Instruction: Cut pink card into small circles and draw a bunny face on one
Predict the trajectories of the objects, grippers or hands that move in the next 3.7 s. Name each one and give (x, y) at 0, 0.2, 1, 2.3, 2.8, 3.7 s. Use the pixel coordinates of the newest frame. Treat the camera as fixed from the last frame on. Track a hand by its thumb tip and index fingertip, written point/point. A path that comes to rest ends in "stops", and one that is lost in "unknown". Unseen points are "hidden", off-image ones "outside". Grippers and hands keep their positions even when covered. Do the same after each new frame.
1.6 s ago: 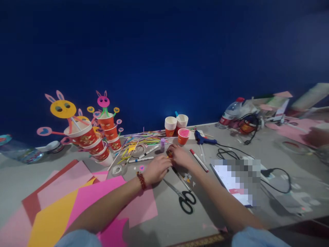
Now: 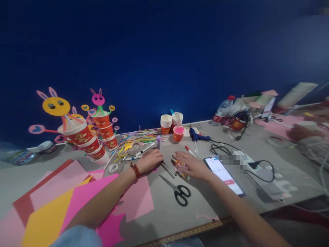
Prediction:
bunch of small paper scraps: (178, 165) (180, 165) (181, 164) (179, 128) stops
left hand: (162, 160)/(164, 162) (165, 161)/(166, 162) (124, 176)/(130, 174) (122, 173)/(126, 172) stops
right hand: (179, 169)/(174, 159) (180, 177)/(175, 157) (183, 165)/(180, 166) (182, 129)/(179, 130) (178, 157)/(170, 156) (188, 167)/(184, 167)

